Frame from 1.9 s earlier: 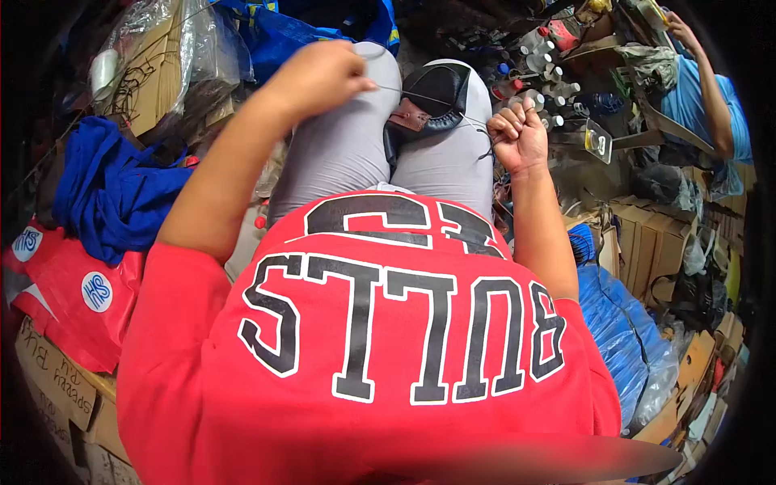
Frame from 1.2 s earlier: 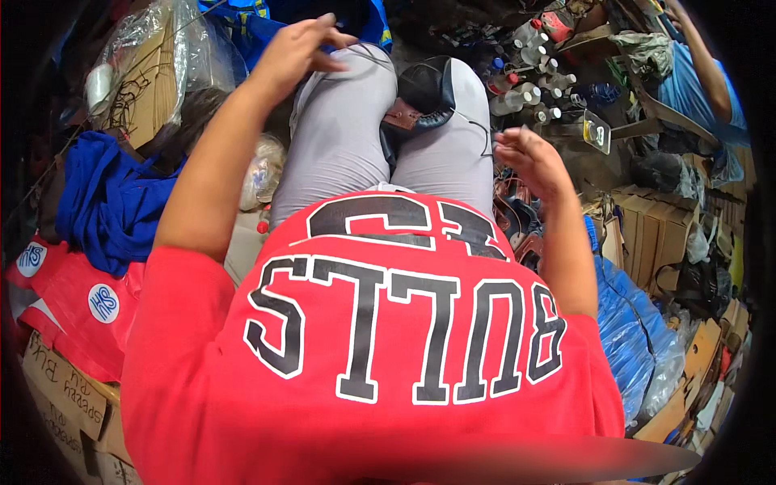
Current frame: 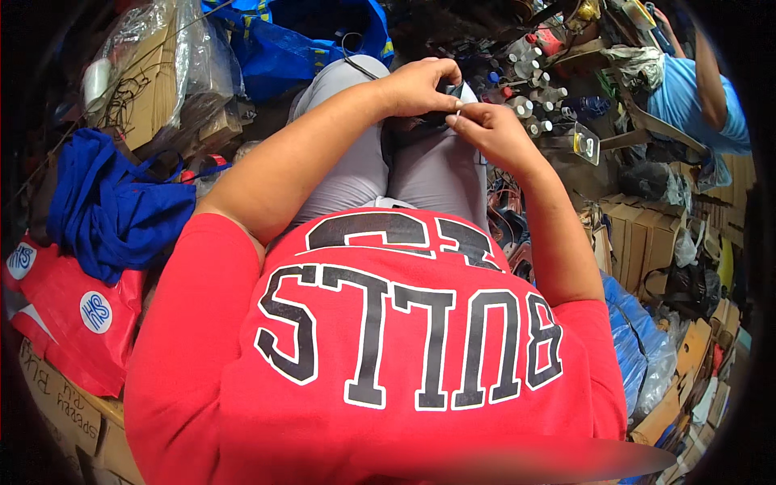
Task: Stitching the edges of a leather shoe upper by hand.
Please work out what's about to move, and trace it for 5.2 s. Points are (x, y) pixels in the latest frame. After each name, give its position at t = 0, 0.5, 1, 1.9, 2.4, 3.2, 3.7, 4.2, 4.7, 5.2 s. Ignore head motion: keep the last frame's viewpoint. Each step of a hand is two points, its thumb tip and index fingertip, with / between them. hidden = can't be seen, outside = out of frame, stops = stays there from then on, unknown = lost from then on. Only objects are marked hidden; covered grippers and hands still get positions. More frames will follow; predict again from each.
black stitching thread: (360, 67) (360, 67) (360, 67) (360, 67) (360, 67) (398, 90) (420, 106) (435, 100) stops
metal stitching needle: (460, 110) (491, 138) (463, 116) (454, 112) (457, 115) (455, 109) (447, 110) (454, 111) (454, 114) hidden
left hand: (455, 104)/(454, 83) (460, 106)/(451, 90) (442, 101)/(455, 93) (437, 101)/(457, 97) (453, 104)/(460, 100) (448, 93)/(452, 77) (400, 111)/(411, 105) (412, 98)/(428, 98) (419, 108)/(434, 103) (425, 110)/(432, 100)
right hand: (452, 121)/(454, 124) (492, 156)/(507, 169) (482, 131)/(469, 116) (476, 129)/(465, 117) (480, 126)/(465, 114) (466, 124)/(459, 110) (466, 140)/(453, 118) (476, 120)/(458, 111) (477, 126)/(458, 112) (466, 123)/(456, 106)

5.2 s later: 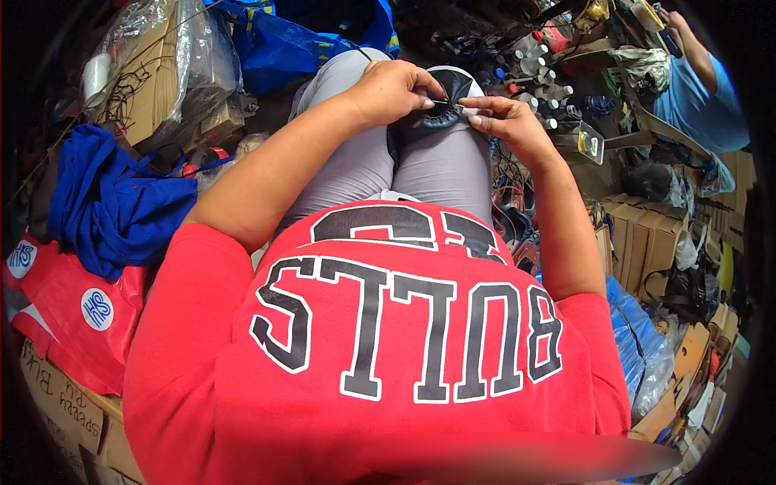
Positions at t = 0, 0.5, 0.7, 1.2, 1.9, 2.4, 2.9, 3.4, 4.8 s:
black stitching thread: (446, 103) (455, 106) (454, 108) (477, 106) (451, 112) (464, 98) (475, 115) (396, 85) (474, 123)
left hand: (430, 106)/(438, 96) (440, 101)/(440, 98) (417, 97)/(420, 95) (441, 103)/(444, 102) (402, 107)/(409, 107) (330, 81)/(334, 80) (413, 109)/(402, 114) unknown
right hand: (472, 120)/(462, 103) (462, 112)/(466, 112) (479, 111)/(481, 112) (498, 89)/(501, 85) (482, 119)/(478, 118) (585, 121)/(584, 121) (531, 141)/(520, 132) (664, 250)/(667, 243) (483, 99)/(481, 93)

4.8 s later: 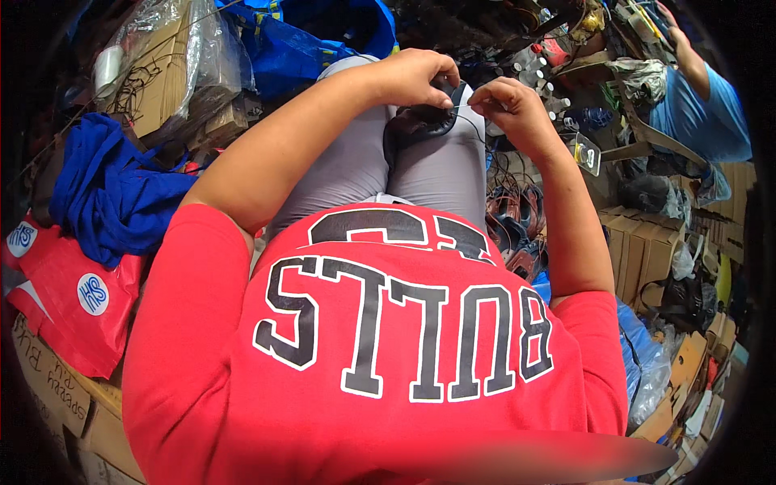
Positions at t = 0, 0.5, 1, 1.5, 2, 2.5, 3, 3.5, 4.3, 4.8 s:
black leather shoe: (427, 114) (425, 115) (431, 116) (429, 120) (427, 122) (424, 119) (428, 109) (428, 109) (428, 109) (441, 107)
black stitching thread: (473, 127) (473, 127) (473, 127) (473, 127) (473, 127) (441, 115) (408, 105) (444, 109) (472, 133) (474, 132)
left hand: (445, 103)/(454, 79) (447, 114)/(447, 97) (443, 113)/(454, 107) (439, 116)/(457, 114) (433, 114)/(456, 108) (443, 107)/(452, 95) (360, 108)/(357, 103) (407, 25)/(386, 53) (362, 15)/(371, 44) (434, 136)/(435, 116)
right hand: (479, 107)/(477, 101) (474, 113)/(468, 106) (468, 131)/(463, 120) (471, 130)/(462, 120) (478, 116)/(462, 116) (461, 114)/(460, 110) (461, 133)/(471, 128) (520, 102)/(518, 127) (527, 129)/(515, 142) (446, 99)/(454, 97)

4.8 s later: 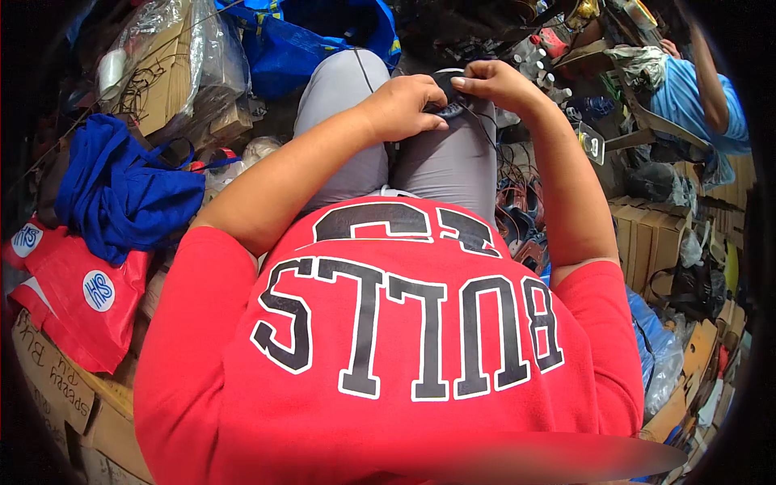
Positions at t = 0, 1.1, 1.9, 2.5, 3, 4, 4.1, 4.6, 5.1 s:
black leather shoe: (444, 96) (441, 112) (431, 99) (431, 99) (432, 95) (316, 52) (319, 53) (314, 55) (310, 57)
black stitching thread: (478, 120) hidden (440, 94) (450, 109) stops
dark-handled knife: hidden hidden hidden hidden hidden hidden hidden (482, 31) (371, 71)
left hand: (438, 125)/(438, 105) (470, 103)/(463, 87) (404, 74)/(404, 70) (404, 21)/(402, 48) (415, 130)/(418, 99) (318, 87)/(322, 60) (333, 85)/(326, 57) (321, 89)/(318, 69) (321, 84)/(314, 70)
right hand: (448, 88)/(456, 87) (471, 123)/(479, 129) (528, 85)/(511, 87) (519, 103)/(511, 120) (504, 200)/(518, 191) (476, 2)/outside (479, 3)/outside (497, 34)/(486, 32) (384, 84)/(371, 69)

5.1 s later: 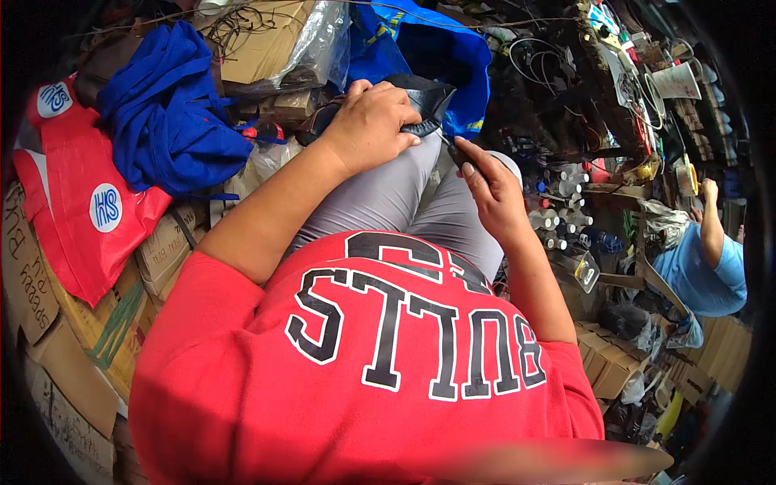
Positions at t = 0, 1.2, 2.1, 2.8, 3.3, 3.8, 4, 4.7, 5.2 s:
black leather shoe: (412, 104) (409, 102) (404, 98) (396, 104) (392, 93) (401, 99) (401, 97) stops
dark-handled knife: (458, 153) (442, 142) (435, 129) (451, 143) (420, 127) (457, 144) (457, 141) (443, 129) (524, 167)
left hand: (414, 140)/(414, 123) (408, 135)/(410, 117) (410, 132)/(411, 118) (411, 147)/(414, 137) (405, 129)/(402, 118) (414, 134)/(412, 114) (414, 133)/(412, 116) (412, 141)/(418, 126) (400, 128)/(415, 110)
right hand: (464, 171)/(458, 150) (447, 159)/(442, 133) (441, 158)/(435, 128) (449, 139)/(434, 141) (439, 150)/(427, 129) (455, 157)/(450, 133) (454, 150)/(448, 129) (447, 135)/(433, 126) (527, 182)/(520, 162)

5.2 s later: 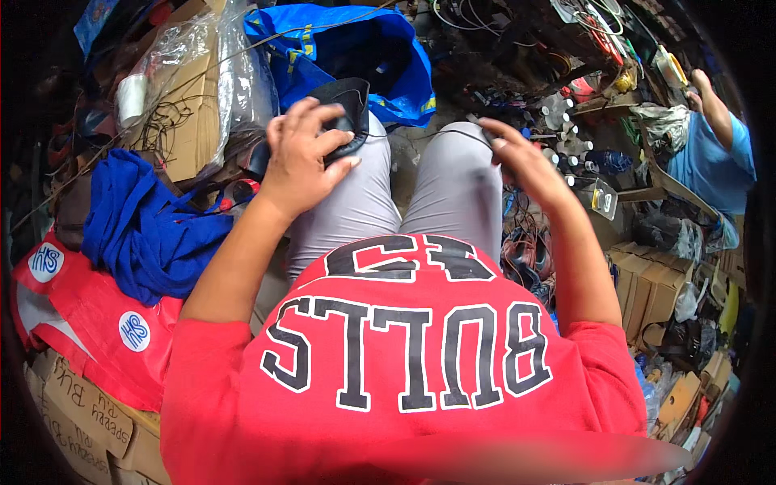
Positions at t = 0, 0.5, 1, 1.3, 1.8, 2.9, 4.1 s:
black leather shoe: (336, 116) (338, 106) (341, 86) (355, 81) (421, 127) (475, 136) (464, 195)
black stitching thread: (455, 132) (455, 132) (455, 132) (455, 132) (528, 120) hidden (506, 229)
left hand: (342, 156)/(347, 133) (340, 154)/(334, 119) (342, 135)/(339, 102) (348, 134)/(349, 99) (386, 163)/(408, 132) (442, 168)/(466, 151) (447, 222)/(454, 200)
right hand: (495, 150)/(483, 130) (522, 66)/(530, 52) (523, 56)/(533, 47) (444, 106)/(443, 75) (631, 172)/(631, 163) (670, 436)/(677, 428) (489, 178)/(500, 194)

